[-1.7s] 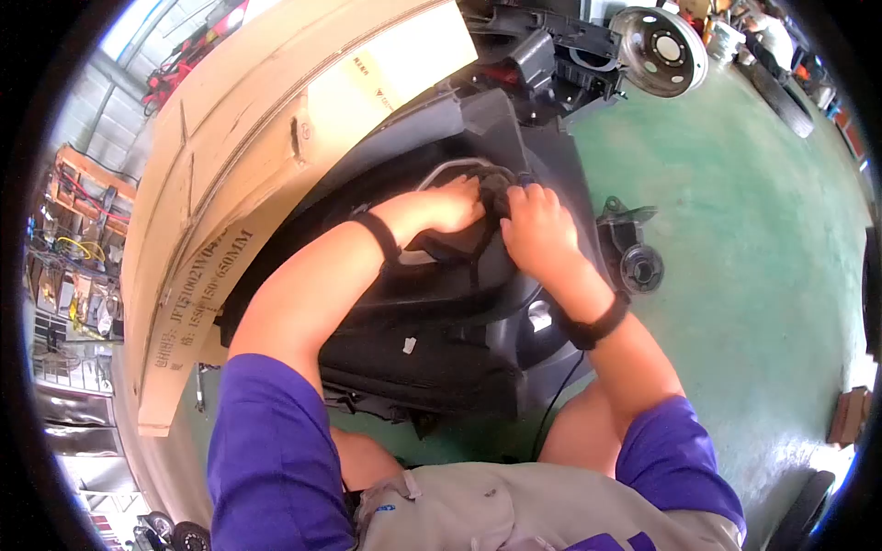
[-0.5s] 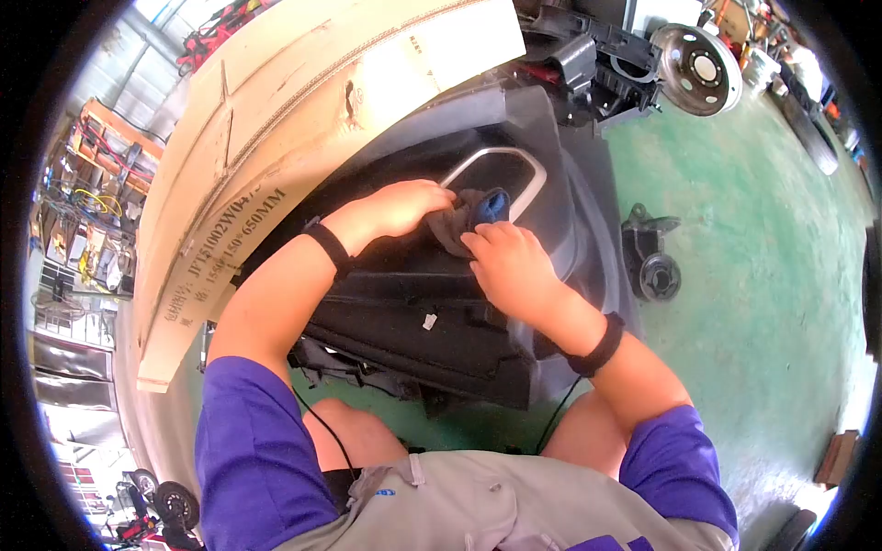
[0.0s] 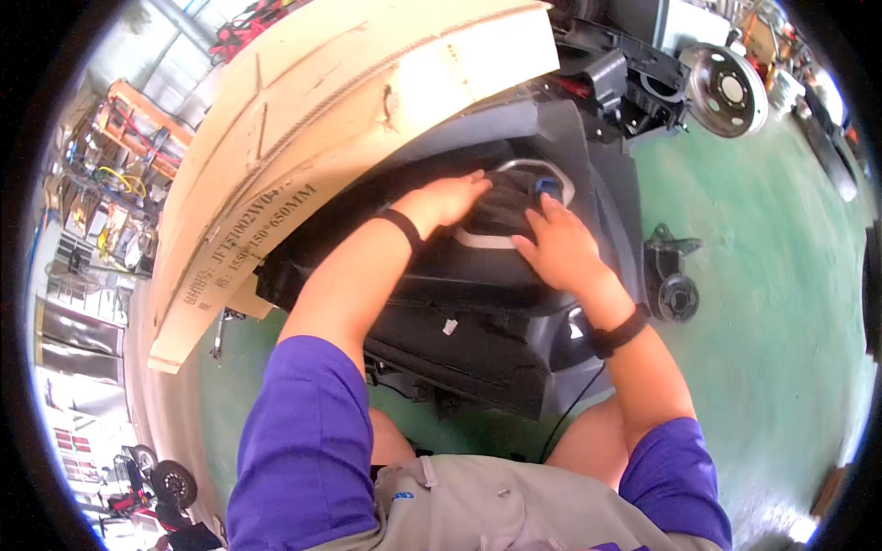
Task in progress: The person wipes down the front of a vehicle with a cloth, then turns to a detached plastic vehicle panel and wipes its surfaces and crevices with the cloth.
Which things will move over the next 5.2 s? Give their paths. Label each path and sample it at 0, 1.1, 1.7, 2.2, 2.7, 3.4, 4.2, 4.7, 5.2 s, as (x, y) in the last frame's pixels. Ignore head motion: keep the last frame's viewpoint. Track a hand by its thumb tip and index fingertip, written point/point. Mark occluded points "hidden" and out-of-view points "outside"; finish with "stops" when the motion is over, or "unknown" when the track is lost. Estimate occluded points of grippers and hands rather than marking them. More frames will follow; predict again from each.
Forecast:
grey and blue cleaning cloth: (510, 202) (526, 226) (465, 245) (580, 203) (569, 256) (435, 303) (377, 271) (420, 280) (412, 268)
left hand: (482, 190)/(482, 177) (555, 272)/(559, 232) (429, 283)/(446, 256) (604, 249)/(602, 216) (543, 275)/(554, 251) (425, 325)/(415, 276) (296, 264)/(342, 221) (377, 268)/(364, 246) (375, 265)/(359, 248)
right hand: (518, 238)/(535, 210) (582, 255)/(575, 217) (478, 280)/(471, 263) (604, 219)/(607, 207) (596, 271)/(601, 262) (433, 286)/(440, 280) (427, 338)/(431, 301) (450, 255)/(448, 249) (479, 272)/(467, 245)

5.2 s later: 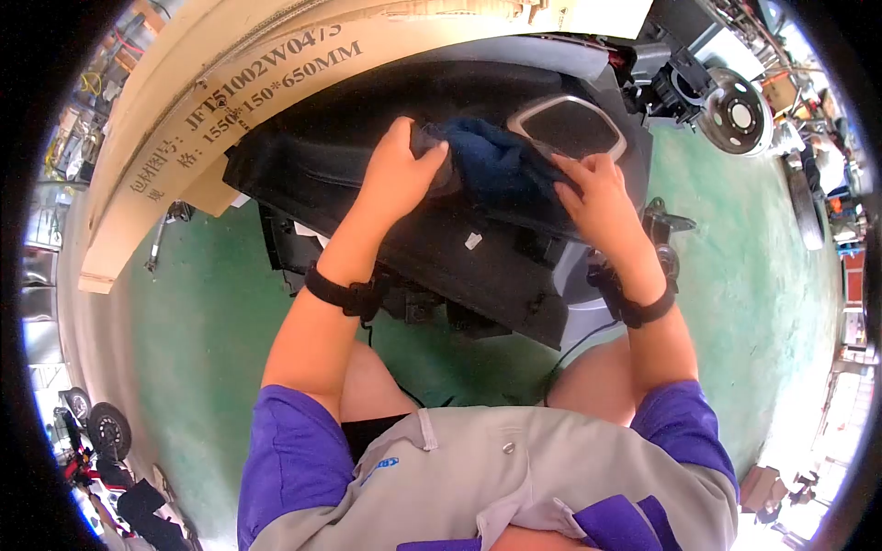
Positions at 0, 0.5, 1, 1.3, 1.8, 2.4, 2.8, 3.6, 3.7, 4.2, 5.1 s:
grey and blue cleaning cloth: (489, 163) (456, 123) (391, 96) (397, 92) (505, 93) (509, 89) (454, 81) (583, 92) (532, 78) (613, 102) (632, 136)
left hand: (439, 148)/(418, 126) (398, 122)/(395, 97) (405, 140)/(389, 109) (403, 130)/(392, 102) (463, 141)/(470, 128) (455, 128)/(470, 111) (420, 113)/(432, 101) (556, 125)/(556, 127) (534, 114)/(535, 113) (592, 131)/(597, 133) (581, 186)/(598, 175)
right hand: (565, 187)/(561, 157) (515, 102)/(487, 89) (414, 73)/(418, 70) (433, 67)/(433, 64) (540, 67)/(528, 64) (556, 72)/(551, 71) (478, 57)/(469, 54) (585, 59)/(573, 51) (532, 64)/(520, 56) (623, 79)/(618, 76) (667, 130)/(666, 121)

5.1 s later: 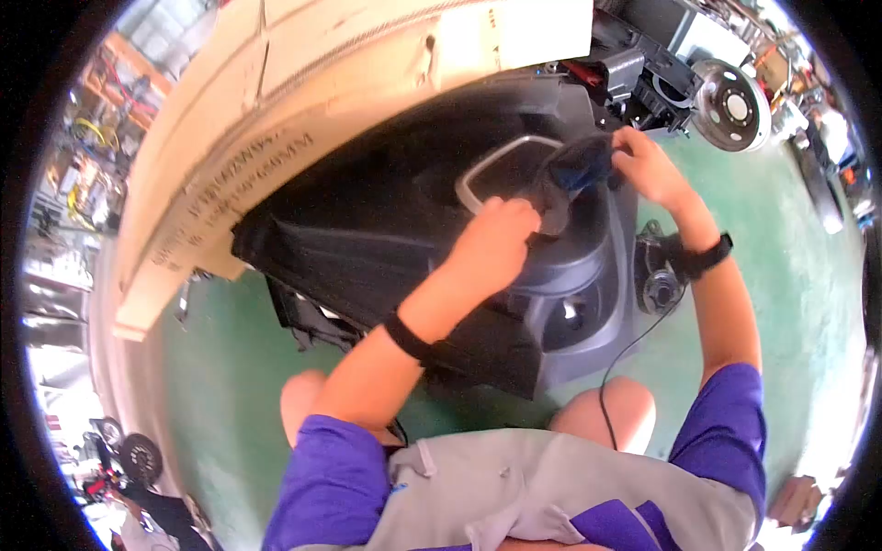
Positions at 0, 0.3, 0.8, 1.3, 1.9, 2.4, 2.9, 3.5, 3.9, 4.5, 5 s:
grey and blue cleaning cloth: (572, 175) (515, 248) (345, 251) (447, 244) (336, 227) (421, 243) (377, 227) (457, 260) (468, 254) (445, 321) (385, 312)
left hand: (518, 243)/(532, 229) (447, 284)/(453, 269) (317, 248)/(315, 235) (422, 278)/(427, 254) (321, 231)/(307, 207) (407, 264)/(401, 231) (372, 249)/(364, 224) (445, 285)/(440, 244) (441, 282)/(455, 248) (411, 328)/(428, 314) (353, 292)/(359, 284)
right hand: (617, 156)/(617, 145) (584, 229)/(563, 198) (391, 274)/(372, 258) (494, 252)/(478, 215) (363, 236)/(365, 218) (444, 261)/(437, 230) (393, 244)/(376, 206) (475, 272)/(464, 240) (498, 276)/(474, 237) (481, 336)/(473, 327) (428, 336)/(408, 320)

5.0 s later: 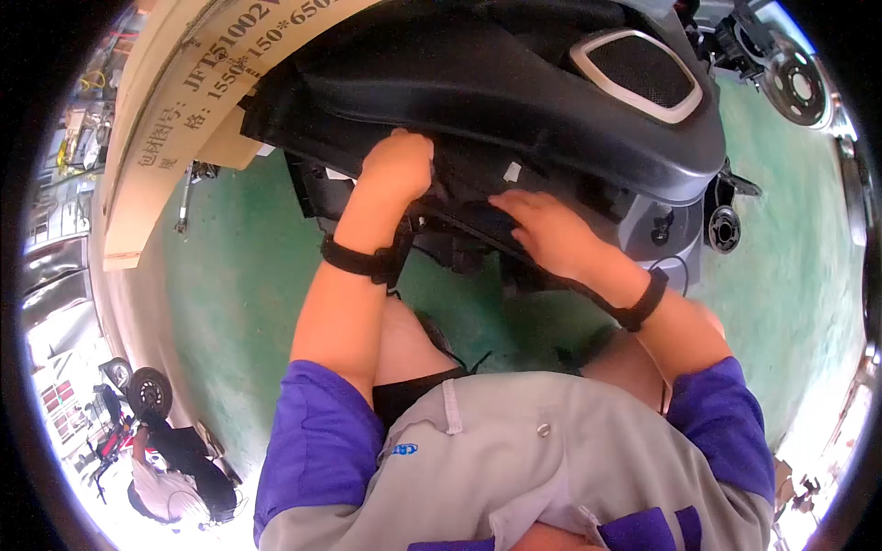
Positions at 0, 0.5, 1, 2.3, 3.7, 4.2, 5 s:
grey and blue cleaning cloth: (462, 193) (526, 222) (517, 202) (532, 211) (441, 198) (498, 199) (472, 188)
left hand: (416, 166)/(423, 156) (503, 207)/(495, 191) (496, 200)/(492, 184) (510, 221)/(507, 213) (392, 160)/(400, 151) (473, 188)/(481, 162) (445, 184)/(443, 173)
right hand: (522, 227)/(498, 204) (546, 241)/(533, 219) (532, 231)/(530, 212) (546, 230)/(545, 192) (496, 240)/(473, 205) (533, 219)/(509, 195) (499, 229)/(490, 205)

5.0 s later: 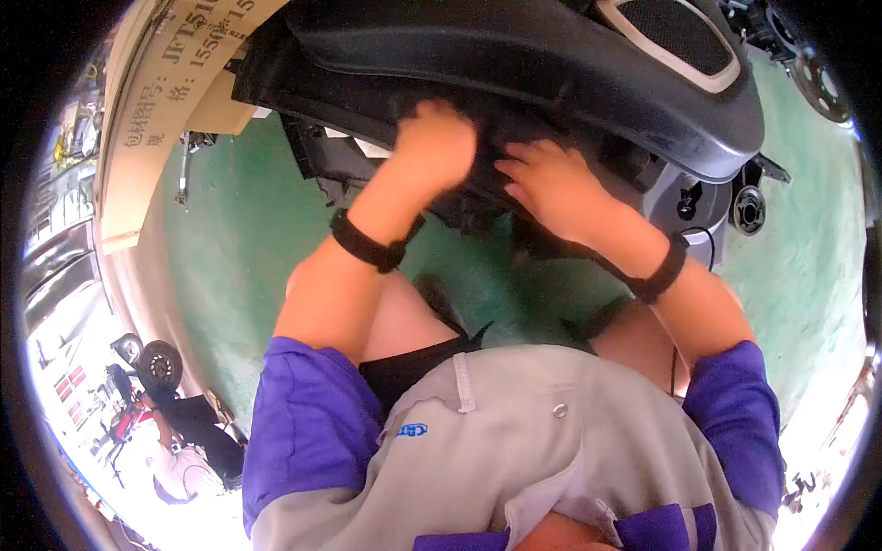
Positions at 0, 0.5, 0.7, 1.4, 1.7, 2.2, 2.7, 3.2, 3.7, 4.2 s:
grey and blue cleaning cloth: (485, 145) (491, 127) (471, 123) (549, 170) (545, 154) (545, 159) (553, 166) (547, 179) (511, 170) (547, 186)
left hand: (454, 140)/(452, 129) (464, 119)/(461, 95) (439, 107)/(432, 97) (516, 182)/(506, 167) (488, 155)/(495, 147) (504, 165)/(524, 162) (518, 179)/(529, 180) (507, 183)/(519, 186) (468, 136)/(478, 131) (507, 174)/(521, 162)
right hand: (515, 191)/(505, 165) (516, 187)/(505, 146) (510, 177)/(497, 142) (576, 188)/(586, 162) (590, 189)/(585, 154) (568, 168)/(573, 130) (570, 178)/(577, 161) (563, 186)/(570, 173) (548, 216)/(537, 196) (574, 210)/(571, 189)

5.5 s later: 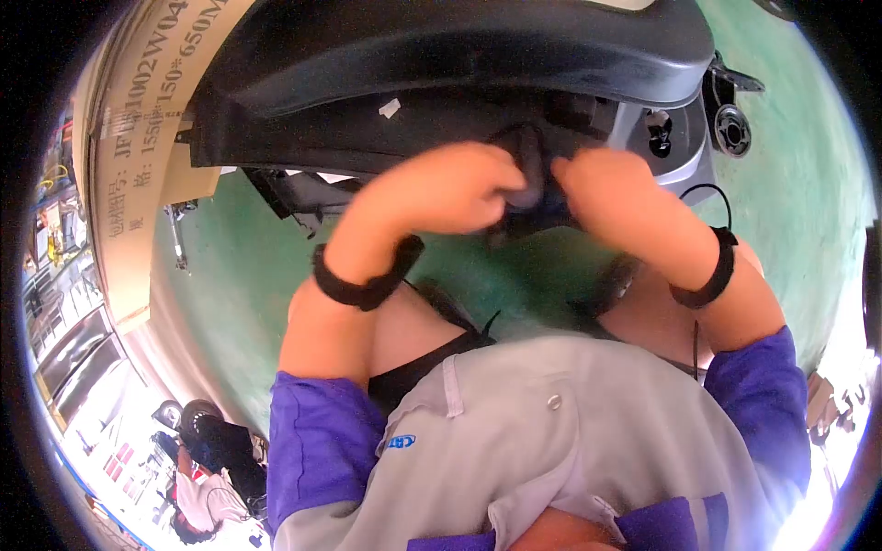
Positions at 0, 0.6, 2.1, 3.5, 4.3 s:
grey and blue cleaning cloth: (529, 172) (520, 143) (633, 133) (651, 155) (678, 174)
left hand: (493, 204)/(502, 193) (502, 187)/(522, 145) (615, 155)/(624, 143) (644, 164)/(646, 155) (682, 170)/(684, 164)
right hand: (578, 196)/(572, 187) (544, 197)/(538, 182) (658, 134)/(650, 99) (654, 138)/(635, 117) (681, 165)/(679, 158)

